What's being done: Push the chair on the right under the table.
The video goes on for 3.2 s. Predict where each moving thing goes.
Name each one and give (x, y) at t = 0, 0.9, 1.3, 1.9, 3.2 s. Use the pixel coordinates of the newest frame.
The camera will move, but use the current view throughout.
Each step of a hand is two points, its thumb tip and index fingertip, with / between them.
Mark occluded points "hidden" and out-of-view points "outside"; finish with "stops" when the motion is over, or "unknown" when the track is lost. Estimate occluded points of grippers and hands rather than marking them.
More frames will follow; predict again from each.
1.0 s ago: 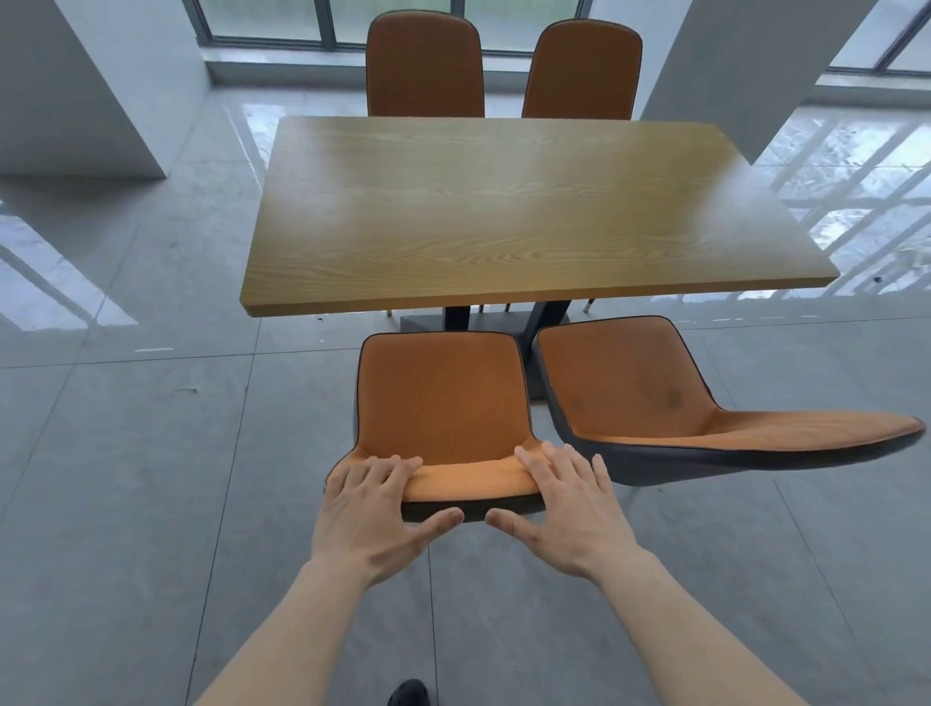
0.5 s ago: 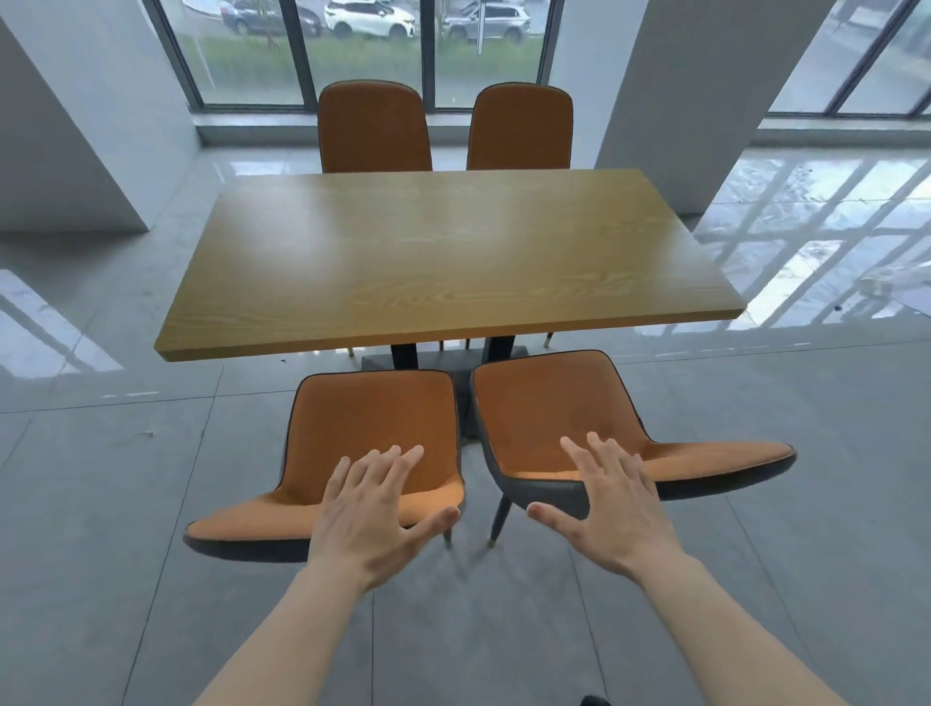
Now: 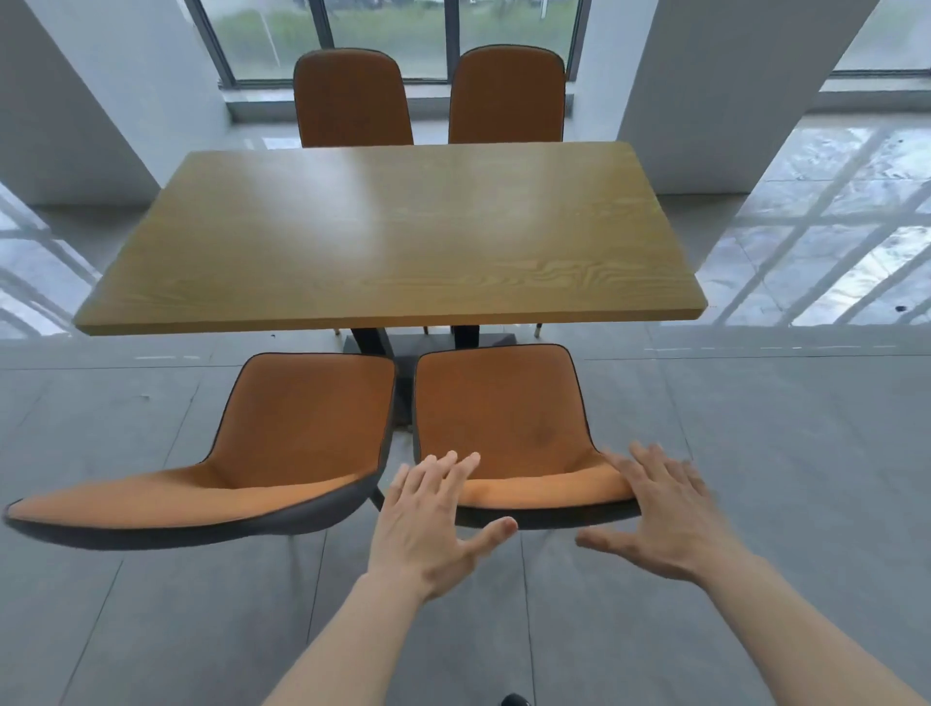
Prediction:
left hand: (514, 516)/(476, 448) (523, 535)/(492, 485) (525, 523)/(500, 476) (531, 529)/(510, 484) (530, 528)/(501, 481)
right hand: (577, 532)/(605, 445) (568, 555)/(597, 492) (571, 537)/(598, 479) (578, 536)/(614, 493) (578, 537)/(607, 487)

